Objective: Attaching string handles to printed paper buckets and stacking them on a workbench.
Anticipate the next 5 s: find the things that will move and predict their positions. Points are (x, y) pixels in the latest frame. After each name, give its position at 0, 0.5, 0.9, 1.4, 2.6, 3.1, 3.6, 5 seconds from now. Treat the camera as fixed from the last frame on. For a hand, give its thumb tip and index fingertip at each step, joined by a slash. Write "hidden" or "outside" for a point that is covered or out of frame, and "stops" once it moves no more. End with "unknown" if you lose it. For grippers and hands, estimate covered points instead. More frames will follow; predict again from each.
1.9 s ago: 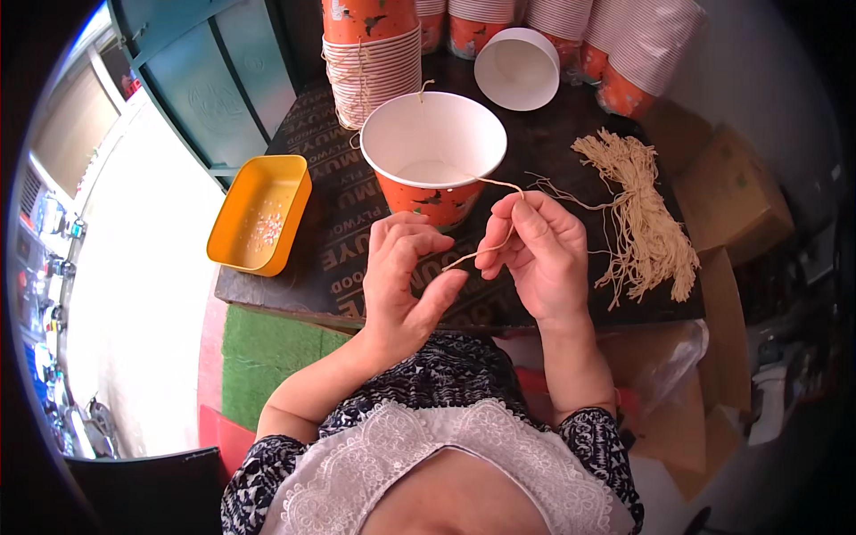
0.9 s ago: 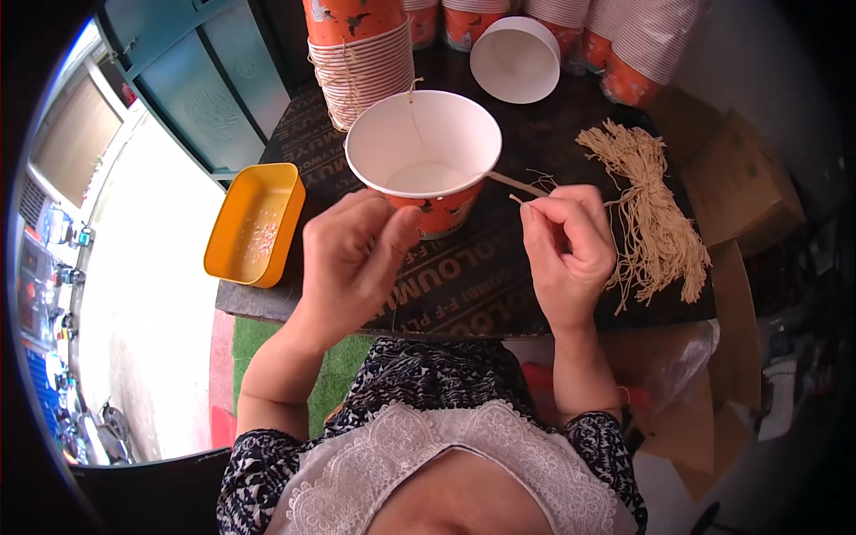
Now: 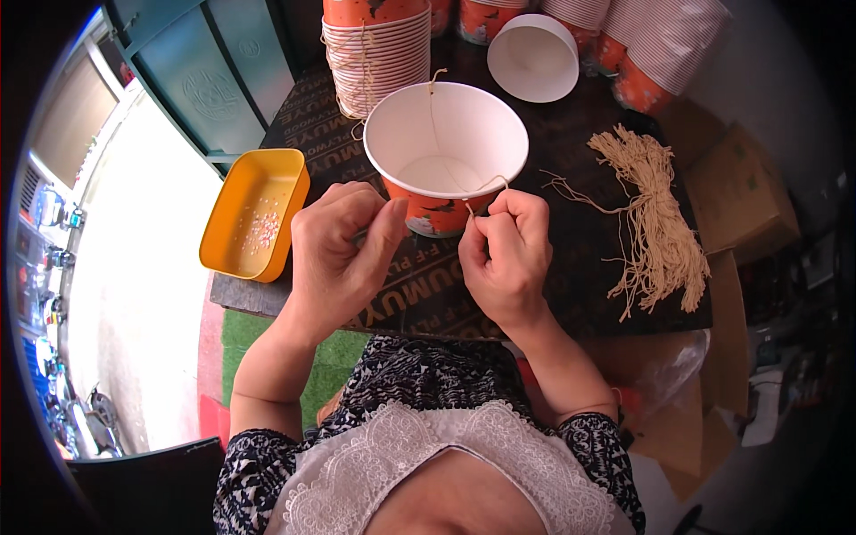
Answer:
orange printed paper bucket: (445, 154) (445, 154) (451, 150) (449, 150) (445, 121) (452, 120) (448, 113) (436, 119)
beige string handle: (484, 183) (483, 183) (492, 181) (493, 178) (453, 144) (467, 144) (460, 136) (431, 148)
left hand: (401, 207)/(385, 236) (397, 172)/(391, 183) (450, 170)/(456, 170) (462, 189)/(452, 194) (448, 182)/(442, 178) (460, 183)/(457, 184) (465, 165)/(459, 178) (463, 180)/(465, 174)
right hand: (472, 222)/(483, 231) (473, 214)/(481, 218) (474, 207)/(483, 207) (472, 205)/(479, 207) (494, 195)/(499, 201) (487, 197)/(486, 195) (483, 186)/(480, 183) (487, 173)/(470, 158)

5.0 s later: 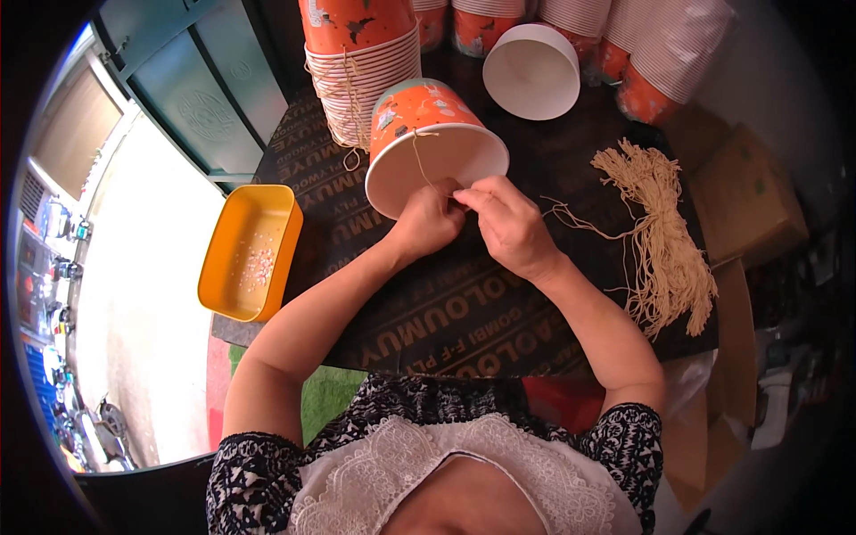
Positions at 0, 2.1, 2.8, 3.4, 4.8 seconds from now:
beige string handle: (428, 178) (455, 192) (449, 193) (450, 187) (446, 187)
left hand: (463, 209)/(465, 201) (467, 208)/(465, 205) (460, 206)/(459, 205) (463, 207)/(461, 206) (469, 193)/(467, 197)

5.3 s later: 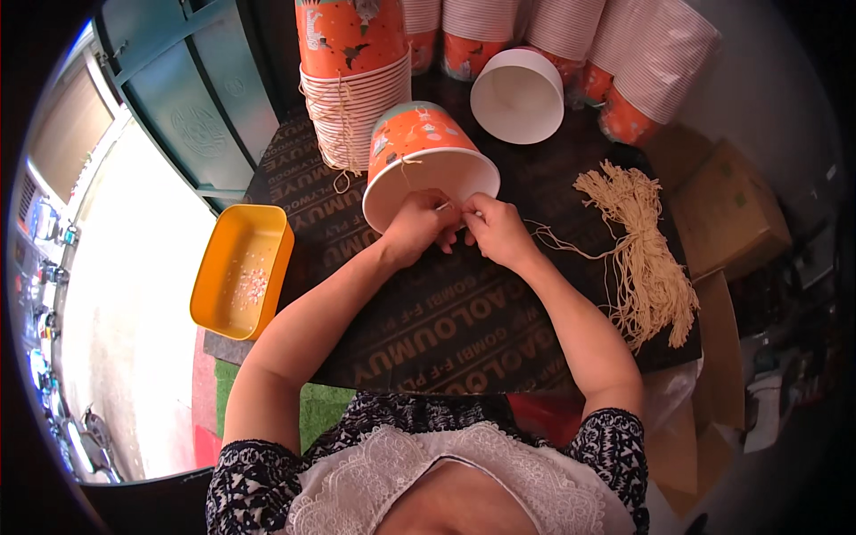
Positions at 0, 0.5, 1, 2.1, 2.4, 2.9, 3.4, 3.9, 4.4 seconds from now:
beige string handle: (437, 207) (433, 206) (435, 207) (428, 208) (425, 211) stops
left hand: (460, 213)/(460, 216) (462, 215)/(460, 216) (453, 223)/(451, 215) (443, 227)/(445, 215) (447, 222)/(450, 212) (453, 225)/(451, 216) (443, 221)/(445, 216) (446, 221)/(441, 218) (444, 214)/(438, 211)
right hand: (466, 214)/(463, 215) (466, 227)/(464, 226) (469, 212)/(467, 206) (471, 217)/(465, 204) (473, 216)/(464, 203) (466, 226)/(464, 217) (469, 231)/(471, 226) (472, 238)/(474, 232) (470, 239)/(472, 233)

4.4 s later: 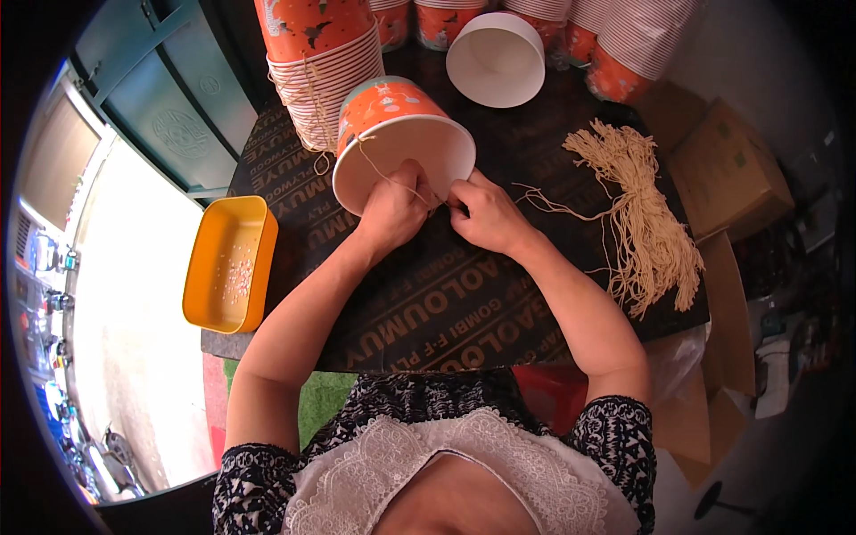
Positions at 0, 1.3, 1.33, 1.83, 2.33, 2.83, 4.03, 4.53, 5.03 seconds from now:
left hand: (427, 186)/(421, 183) (421, 181)/(421, 187) (422, 182)/(421, 189) (437, 175)/(436, 188) (439, 181)/(436, 194) (442, 176)/(437, 189) (443, 192)/(442, 197) (446, 188)/(441, 196) (440, 181)/(442, 190)
right hand: (456, 209)/(457, 203) (459, 214)/(456, 203) (459, 214)/(456, 203) (456, 216)/(450, 202) (455, 216)/(451, 205) (433, 209)/(442, 201) (498, 155)/(494, 165) (467, 198)/(461, 191) (447, 221)/(450, 211)

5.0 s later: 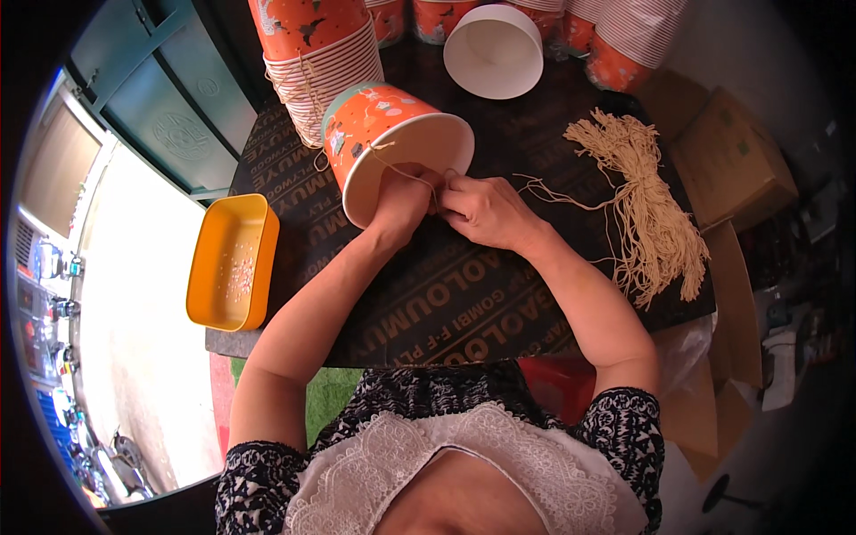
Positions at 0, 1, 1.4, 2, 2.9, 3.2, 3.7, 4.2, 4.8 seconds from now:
left hand: (441, 173)/(443, 182) (442, 180)/(442, 190) (441, 184)/(441, 192) (445, 198)/(444, 195) (439, 187)/(436, 190) (435, 184)/(435, 186) (429, 184)/(436, 183) (433, 198)/(427, 194) (429, 200)/(428, 197)
right hand: (449, 213)/(452, 203) (460, 204)/(463, 195) (463, 200)/(464, 196) (461, 200)/(461, 199) (453, 194)/(455, 185) (446, 192)/(447, 186) stops

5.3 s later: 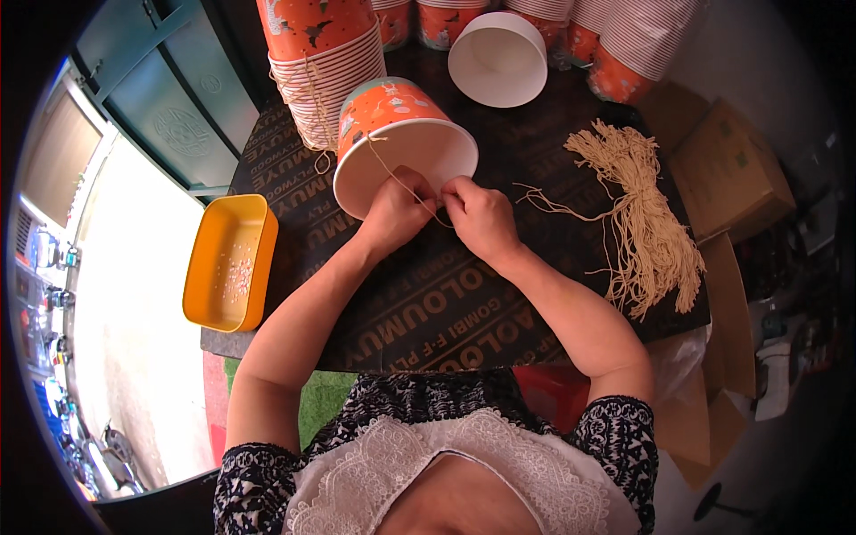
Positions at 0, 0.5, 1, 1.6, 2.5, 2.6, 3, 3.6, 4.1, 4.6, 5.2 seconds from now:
right hand: (446, 193)/(450, 193) (454, 196)/(456, 191) (449, 197)/(448, 194) (448, 201)/(445, 194) (448, 199)/(447, 197) (448, 198)/(447, 198) (448, 195)/(445, 195) (448, 195)/(445, 196) (451, 197)/(453, 200) (449, 214)/(458, 214) (455, 221)/(456, 221)

